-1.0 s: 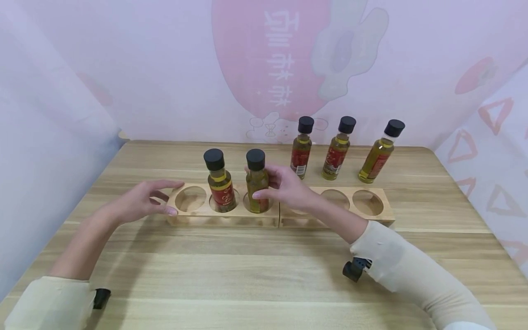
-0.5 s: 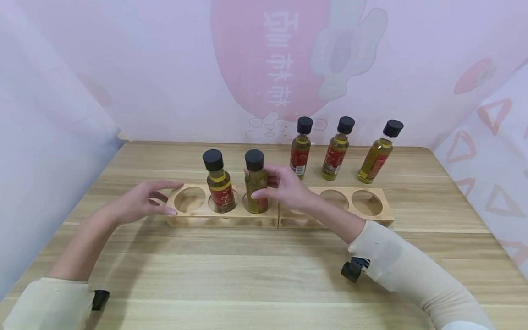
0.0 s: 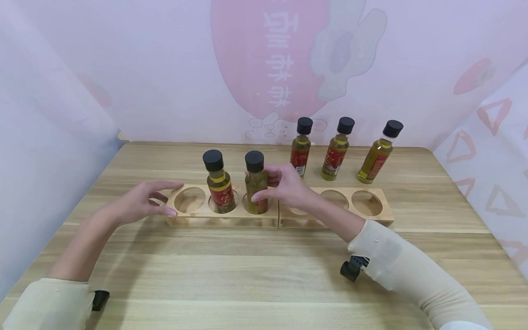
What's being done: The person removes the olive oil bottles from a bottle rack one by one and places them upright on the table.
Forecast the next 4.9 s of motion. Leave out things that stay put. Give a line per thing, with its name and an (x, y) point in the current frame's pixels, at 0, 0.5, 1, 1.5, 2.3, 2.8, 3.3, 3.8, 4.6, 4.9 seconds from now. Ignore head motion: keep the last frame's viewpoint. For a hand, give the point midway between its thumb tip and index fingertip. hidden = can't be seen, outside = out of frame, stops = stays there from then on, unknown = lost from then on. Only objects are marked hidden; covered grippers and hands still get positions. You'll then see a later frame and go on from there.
olive oil bottle with black cap: (257, 185) (257, 185) (260, 183) (262, 175) (262, 157) stops
right hand: (240, 185) (241, 186) (242, 182) (246, 170) (245, 153) (244, 147) stops

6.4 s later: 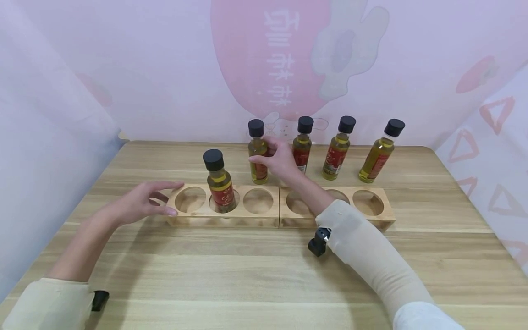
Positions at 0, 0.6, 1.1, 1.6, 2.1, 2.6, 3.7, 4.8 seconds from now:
left hand: (173, 198) (173, 198) (175, 198) (183, 199) stops
right hand: (243, 147) (242, 148) (255, 148) (251, 152) (236, 164) (218, 172) (206, 180) (205, 182)

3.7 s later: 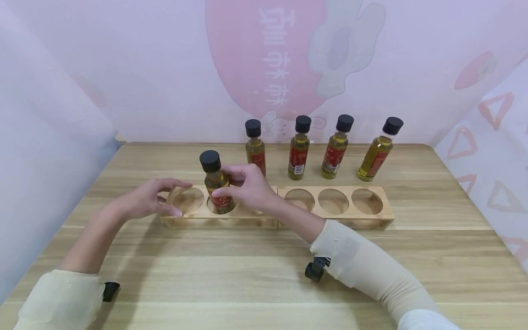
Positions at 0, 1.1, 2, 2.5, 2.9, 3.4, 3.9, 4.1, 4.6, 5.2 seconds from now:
olive oil bottle with black cap: (217, 184) (217, 186) (217, 182) (218, 180) (218, 178) (217, 172) (217, 169) (218, 166) (219, 160) (218, 155)
right hand: (204, 181) (202, 183) (204, 179) (204, 175) (203, 172) (202, 167) (201, 164) (202, 162) (204, 155) (203, 148)

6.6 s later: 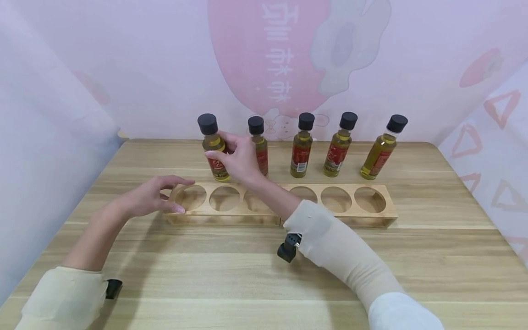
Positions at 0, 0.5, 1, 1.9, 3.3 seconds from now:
right hand: (200, 142) (201, 145) (201, 145) (202, 144) (220, 164)

